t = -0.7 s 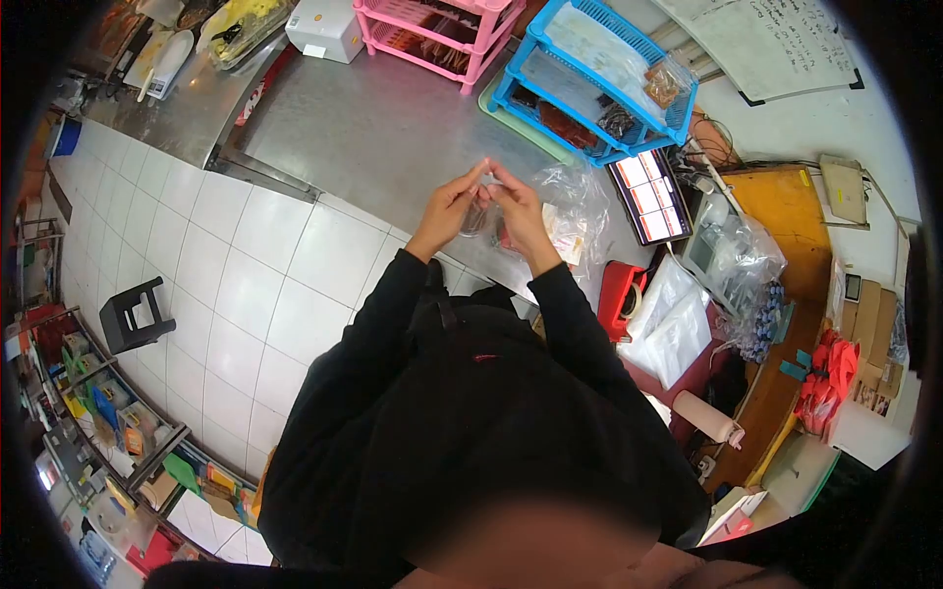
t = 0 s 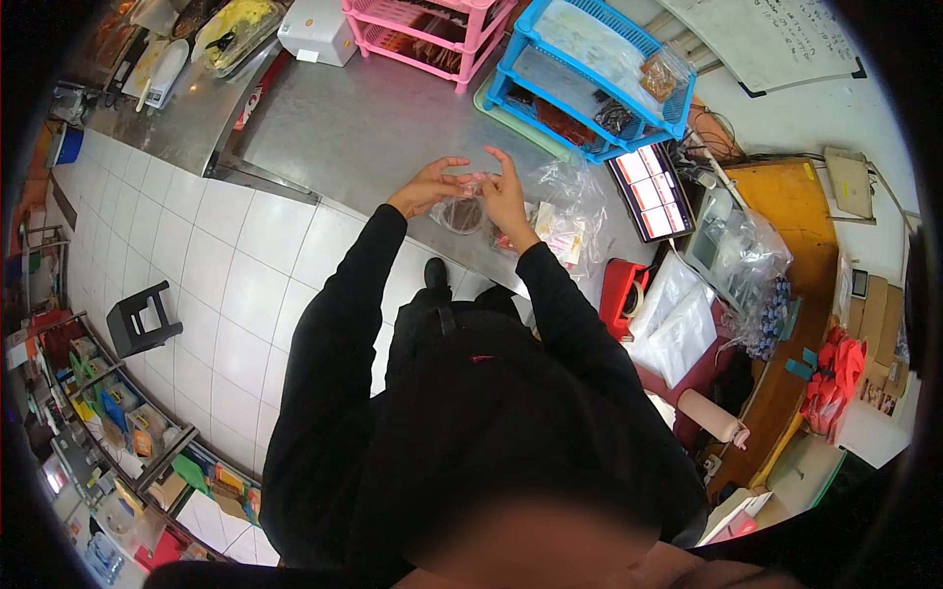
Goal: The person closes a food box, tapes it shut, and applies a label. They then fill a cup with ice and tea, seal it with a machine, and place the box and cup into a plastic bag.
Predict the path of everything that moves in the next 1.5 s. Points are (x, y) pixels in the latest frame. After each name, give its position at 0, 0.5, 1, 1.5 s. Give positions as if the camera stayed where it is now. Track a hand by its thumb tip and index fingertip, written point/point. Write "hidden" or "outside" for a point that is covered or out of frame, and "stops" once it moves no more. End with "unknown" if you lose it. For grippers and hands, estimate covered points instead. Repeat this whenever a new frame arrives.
left hand: (466, 186)/(467, 162) (470, 189)/(475, 187) (440, 158)/(443, 159) (468, 173)/(453, 150)
right hand: (478, 177)/(487, 153) (479, 191)/(487, 171) (478, 225)/(480, 219) (679, 177)/(677, 170)

